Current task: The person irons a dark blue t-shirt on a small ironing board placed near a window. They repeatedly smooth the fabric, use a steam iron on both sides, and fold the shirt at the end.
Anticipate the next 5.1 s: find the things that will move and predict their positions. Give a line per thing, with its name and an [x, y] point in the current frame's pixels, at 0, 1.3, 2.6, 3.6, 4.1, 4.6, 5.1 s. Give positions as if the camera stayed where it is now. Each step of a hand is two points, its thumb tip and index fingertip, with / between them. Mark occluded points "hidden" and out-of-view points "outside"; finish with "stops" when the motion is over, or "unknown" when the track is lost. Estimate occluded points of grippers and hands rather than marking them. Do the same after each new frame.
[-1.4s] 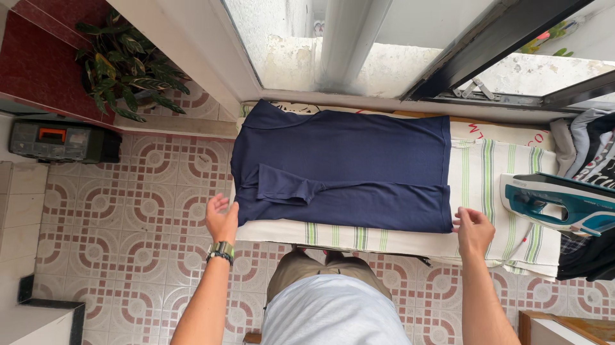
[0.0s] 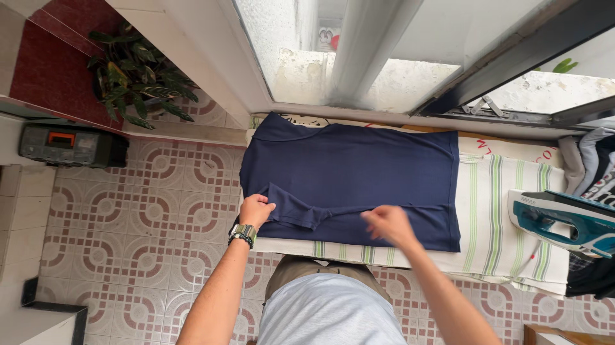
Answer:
dark blue t-shirt: [351, 184] [357, 173] [338, 203] [354, 207] [359, 206] [369, 214] [368, 214]
teal and white steam iron: [562, 222] [562, 222] [562, 222] [562, 222] [562, 222] [562, 222] [576, 213]
left hand: [273, 205]/[266, 199] [271, 122]/[269, 120] [274, 206]/[272, 200] [344, 231]/[352, 221] [353, 234]/[359, 219] [376, 250]/[387, 228] [379, 229]/[383, 216]
right hand: [368, 211]/[372, 216] [475, 133]/[476, 132] [427, 196]/[446, 199] [461, 217]/[471, 222] [465, 219]/[473, 214] [526, 255]/[541, 261] [583, 223]/[589, 235]

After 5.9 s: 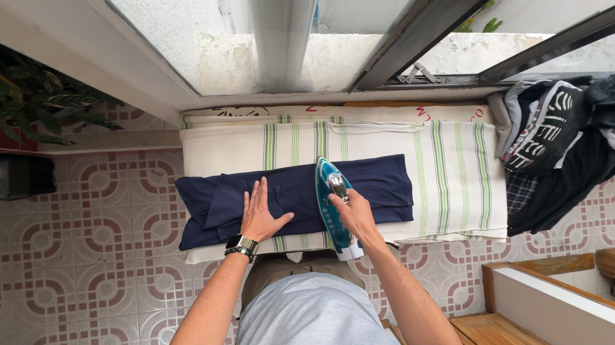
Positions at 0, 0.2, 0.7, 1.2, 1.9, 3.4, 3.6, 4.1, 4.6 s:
dark blue t-shirt: [296, 199] [297, 199] [307, 191] [321, 185] [322, 185] [299, 196] stops
teal and white steam iron: [337, 206] [375, 209] [377, 212] [346, 199] [364, 192] [339, 199] [377, 198] [356, 200] [320, 208]
left hand: [289, 216]/[262, 177] [285, 209]/[264, 176] [320, 159]/[318, 141] [404, 192]/[414, 190] [397, 166]/[403, 165] [283, 212]/[282, 174] [284, 213]/[282, 174] [274, 208]/[259, 182] [254, 224]/[237, 193]
right hand: [332, 195]/[338, 202] [377, 197]/[379, 208] [391, 207]/[391, 209] [336, 190]/[340, 189] [372, 187]/[370, 188] [338, 193]/[339, 198] [380, 189]/[380, 195] [358, 192]/[362, 198] [317, 203]/[320, 209]

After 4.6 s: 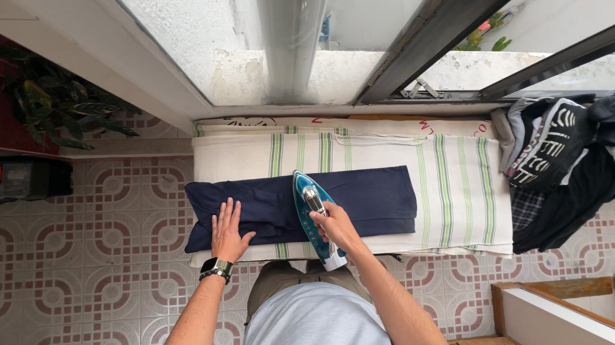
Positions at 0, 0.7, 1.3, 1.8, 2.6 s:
dark blue t-shirt: [301, 207] [303, 205] [305, 215] [297, 220] [289, 234]
teal and white steam iron: [318, 218] [362, 220] [242, 235] [226, 236] [202, 242]
left hand: [253, 233]/[238, 202] [204, 252]/[177, 250] [193, 258]/[194, 255] [187, 255]/[187, 255] [208, 258]/[212, 258]
right hand: [314, 213]/[318, 218] [364, 215]/[369, 219] [233, 238]/[245, 236] [217, 236]/[233, 236] [187, 240]/[202, 240]

